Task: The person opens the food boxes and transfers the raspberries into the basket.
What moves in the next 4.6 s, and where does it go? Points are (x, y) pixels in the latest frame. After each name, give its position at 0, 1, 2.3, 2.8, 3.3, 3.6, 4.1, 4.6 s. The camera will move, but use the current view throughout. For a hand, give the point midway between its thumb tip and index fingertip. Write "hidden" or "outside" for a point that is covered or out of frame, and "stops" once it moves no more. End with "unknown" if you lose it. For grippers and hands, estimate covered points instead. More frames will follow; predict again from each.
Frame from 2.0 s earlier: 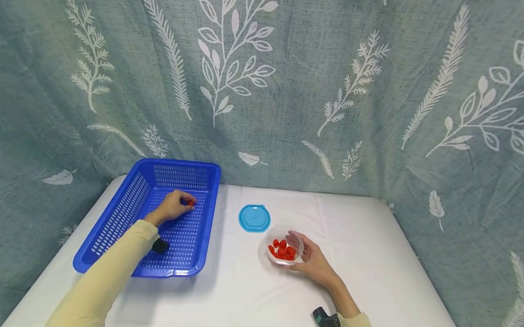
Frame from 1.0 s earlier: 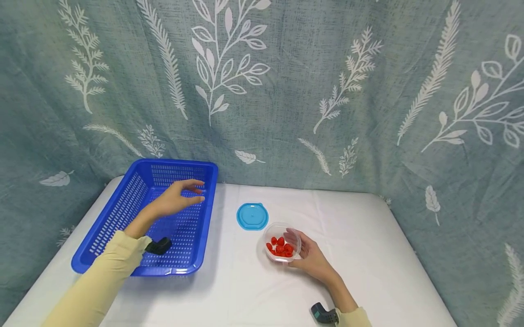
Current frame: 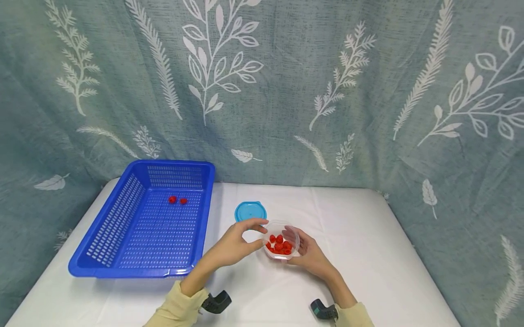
red raspberry: hidden hidden hidden hidden hidden (276, 241) (274, 245) (260, 252)
left hand: (273, 229) (287, 235) (288, 237) (288, 239) (290, 239) (289, 237) (281, 242) (269, 249)

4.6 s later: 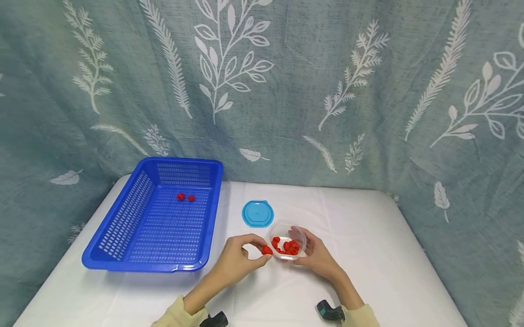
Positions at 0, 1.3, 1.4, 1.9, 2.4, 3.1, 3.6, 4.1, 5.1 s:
red raspberry: (267, 251) (207, 216) (198, 206) (181, 176) (171, 182) (172, 194) stops
left hand: (276, 249) (217, 214) (208, 204) (192, 175) (182, 182) (184, 194) (184, 189) (207, 169) (276, 216)

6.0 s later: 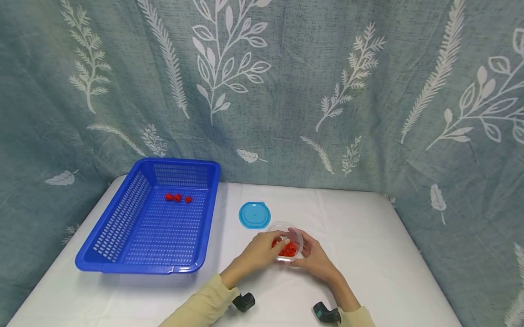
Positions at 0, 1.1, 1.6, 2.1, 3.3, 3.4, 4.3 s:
red raspberry: hidden hidden hidden (279, 240) (263, 243) (258, 240) (189, 194)
left hand: (293, 236) (289, 245) (290, 243) (291, 239) (271, 239) (268, 237) (200, 194)

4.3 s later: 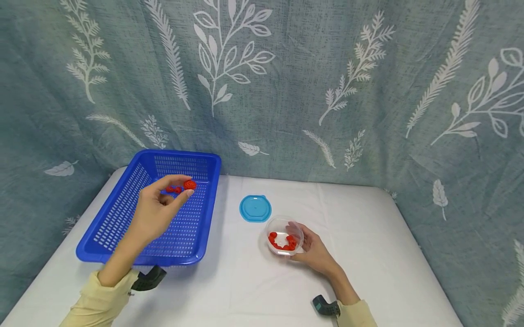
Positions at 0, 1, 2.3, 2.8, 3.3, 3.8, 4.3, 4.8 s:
red raspberry: (190, 185) (177, 187) (172, 201) stops
left hand: (201, 186) (188, 186) (183, 195) (204, 187) (247, 223) (281, 234) (293, 238) (292, 243)

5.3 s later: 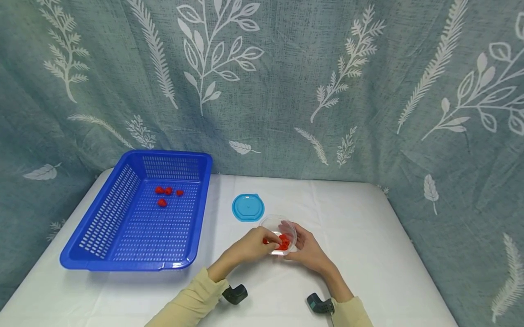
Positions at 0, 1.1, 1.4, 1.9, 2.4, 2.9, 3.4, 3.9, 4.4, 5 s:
red raspberry: hidden (276, 243) (273, 245) (259, 252) (203, 236) (157, 205) (159, 187) (166, 199) (171, 203) (183, 215)
left hand: (285, 242) (284, 240) (282, 242) (270, 247) (223, 224) (186, 190) (177, 181) (181, 198) (186, 203) (182, 195)

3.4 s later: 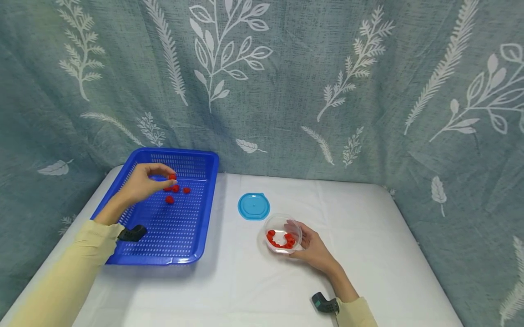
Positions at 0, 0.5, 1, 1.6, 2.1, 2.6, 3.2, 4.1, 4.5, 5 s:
red raspberry: (172, 177) (177, 192) (181, 196) (193, 208) stops
left hand: (185, 178) (188, 195) (193, 200) (189, 192) (206, 195) (262, 243) (287, 234) (294, 239) stops

